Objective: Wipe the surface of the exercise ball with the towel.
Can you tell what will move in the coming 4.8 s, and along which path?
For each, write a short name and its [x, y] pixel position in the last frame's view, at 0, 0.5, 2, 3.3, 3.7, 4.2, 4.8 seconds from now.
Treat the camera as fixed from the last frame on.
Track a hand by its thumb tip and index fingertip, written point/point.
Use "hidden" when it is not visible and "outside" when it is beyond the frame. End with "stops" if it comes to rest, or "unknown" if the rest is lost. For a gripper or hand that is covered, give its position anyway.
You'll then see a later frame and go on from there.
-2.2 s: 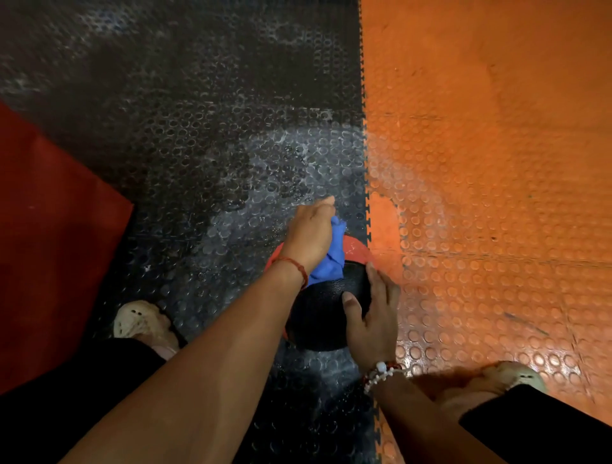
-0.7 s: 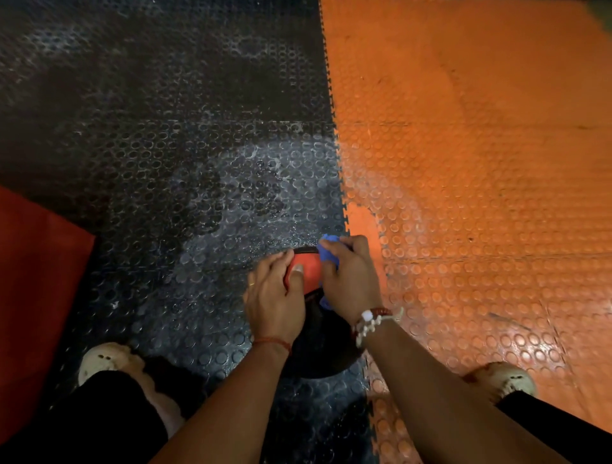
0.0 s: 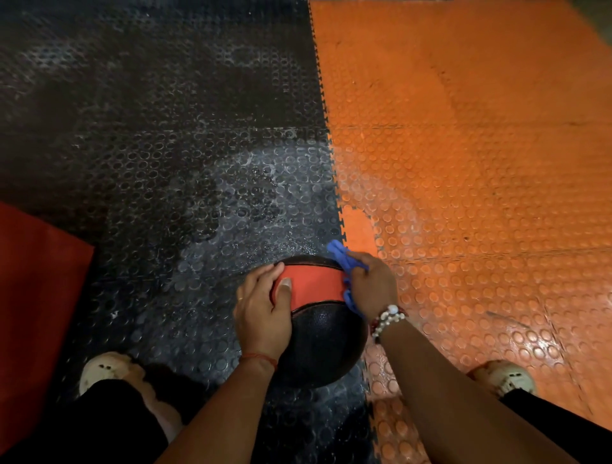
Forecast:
red and black exercise ball: [306, 320] [303, 324] [300, 331] [306, 328] [300, 321] [294, 316] [295, 316]
blue towel: [347, 268] [338, 282] [307, 264] [368, 305] [341, 275] [330, 280] [321, 277]
left hand: [285, 279]/[283, 264] [284, 283]/[283, 265] [290, 294]/[283, 272] [303, 296]/[290, 274] [286, 283]/[275, 269] [271, 272]/[267, 260] [296, 273]/[284, 253]
right hand: [358, 271]/[346, 257] [337, 278]/[335, 259] [308, 274]/[296, 261] [360, 284]/[355, 294] [344, 282]/[341, 267] [336, 285]/[330, 271] [329, 270]/[321, 262]

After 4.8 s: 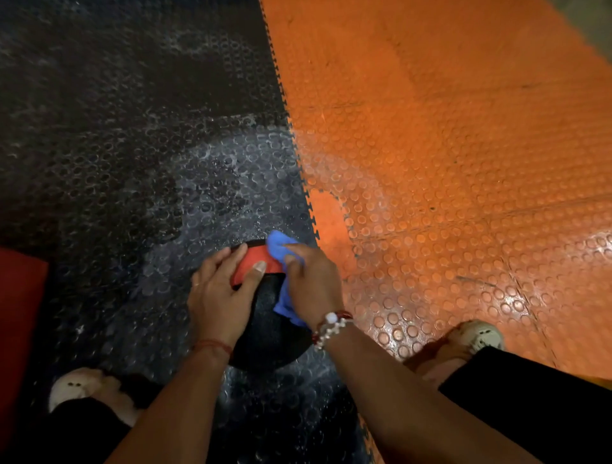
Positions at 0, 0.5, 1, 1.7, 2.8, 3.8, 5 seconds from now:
red and black exercise ball: [263, 305] [263, 304] [251, 306] [246, 305] [233, 322] [227, 332] [214, 324]
blue towel: [285, 263] [323, 310] [318, 303] [311, 291] [291, 292] [258, 285] [276, 292]
left hand: [258, 263]/[245, 244] [256, 265]/[241, 245] [237, 274]/[225, 253] [228, 275]/[218, 253] [217, 277]/[210, 260] [212, 297]/[180, 280] [212, 279]/[189, 258]
right hand: [292, 256]/[284, 249] [331, 290]/[323, 296] [322, 281]/[312, 289] [312, 267]/[304, 272] [296, 270]/[289, 280] [262, 291]/[256, 279] [269, 285]/[267, 285]

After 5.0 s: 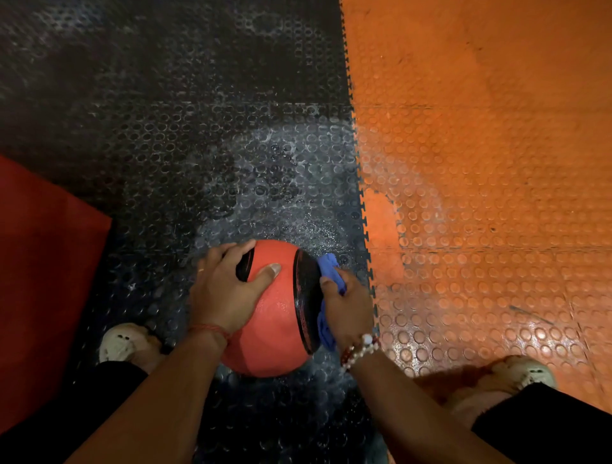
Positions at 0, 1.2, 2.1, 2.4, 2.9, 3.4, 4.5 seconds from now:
red and black exercise ball: [268, 308] [256, 294] [256, 275] [255, 273] [253, 266] [251, 261] [233, 256]
blue towel: [329, 287] [325, 309] [313, 270] [287, 220] [307, 255] [312, 259] [294, 231]
left hand: [273, 264]/[251, 238] [227, 231]/[215, 233] [264, 244]/[230, 212] [259, 239]/[229, 212] [256, 221]/[227, 203] [239, 211]/[220, 202] [235, 209]/[191, 203]
right hand: [323, 279]/[320, 279] [326, 286]/[314, 282] [312, 276]/[317, 256] [290, 227]/[283, 210] [297, 270]/[306, 245] [310, 265]/[317, 249] [293, 248]/[293, 231]

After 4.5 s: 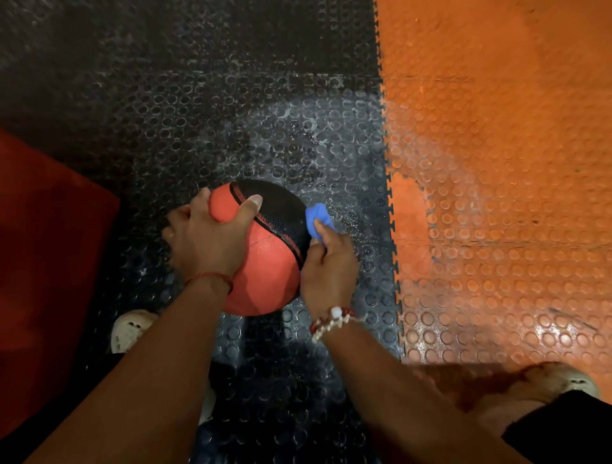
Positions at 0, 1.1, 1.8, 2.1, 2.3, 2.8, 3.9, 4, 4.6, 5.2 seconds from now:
red and black exercise ball: [251, 247] [255, 245] [252, 244] [253, 244] [251, 244] [241, 248] [255, 262] [262, 271] [275, 348] [292, 369]
blue towel: [318, 221] [321, 236] [316, 210] [287, 203] [310, 208] [303, 223] [331, 232] [331, 227] [298, 283] [303, 306]
left hand: [253, 195]/[204, 186] [253, 191]/[205, 185] [228, 191]/[203, 184] [226, 194]/[201, 185] [225, 192]/[202, 184] [209, 197]/[182, 196] [213, 227]/[196, 227] [203, 243]/[203, 256] [237, 304]/[212, 290] [276, 331]/[251, 294]
right hand: [317, 239]/[317, 220] [333, 230]/[327, 219] [321, 227]/[313, 209] [295, 214]/[283, 200] [324, 207]/[315, 199] [310, 212]/[301, 204] [332, 249]/[332, 230] [337, 245]/[330, 227] [307, 303]/[290, 279] [311, 324]/[295, 299]

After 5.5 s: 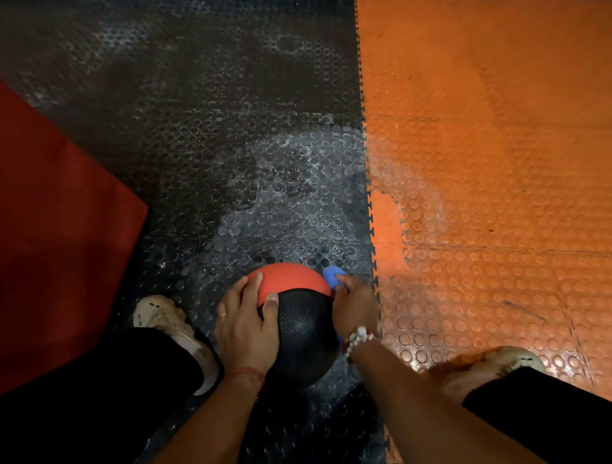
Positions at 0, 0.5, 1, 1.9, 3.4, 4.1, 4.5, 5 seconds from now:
red and black exercise ball: [285, 325] [285, 321] [282, 311] [276, 304] [310, 276] [311, 261] [312, 252] [320, 254]
blue towel: [334, 278] [334, 282] [328, 271] [328, 342] [335, 234] [334, 212] [340, 214] [349, 211]
left hand: [270, 296]/[258, 273] [281, 287]/[258, 266] [277, 270]/[255, 251] [262, 257]/[244, 248] [295, 225]/[274, 231] [299, 228]/[287, 210] [304, 216]/[280, 207] [322, 227]/[313, 203]
right hand: [343, 286]/[336, 277] [346, 283]/[334, 277] [334, 273]/[326, 269] [338, 313]/[333, 307] [337, 247]/[329, 234] [341, 219]/[331, 212] [335, 233]/[332, 217] [349, 225]/[343, 212]

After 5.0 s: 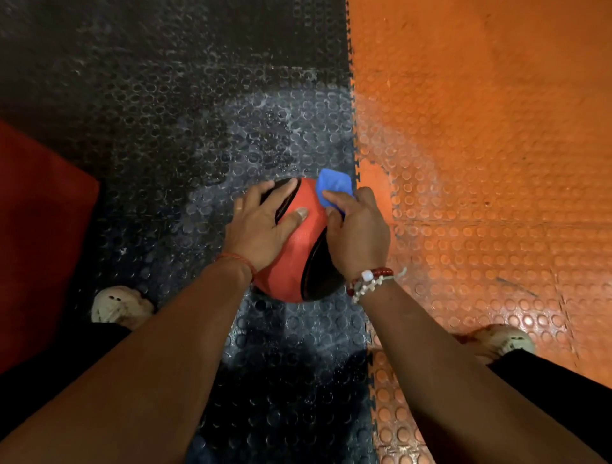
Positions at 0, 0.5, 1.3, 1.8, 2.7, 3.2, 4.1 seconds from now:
blue towel: [334, 188] [362, 237] [347, 193] [345, 293] [323, 168] [309, 189] [250, 193]
left hand: [301, 209]/[291, 178] [311, 206]/[286, 180] [310, 199]/[281, 175] [309, 195]/[280, 171] [265, 190]/[261, 170] [263, 185]/[253, 170] [248, 202]/[243, 192]
right hand: [333, 205]/[326, 189] [369, 236]/[366, 222] [351, 203]/[346, 188] [368, 275]/[357, 273] [326, 172]/[322, 127] [315, 177]/[324, 142] [323, 236]/[356, 202]

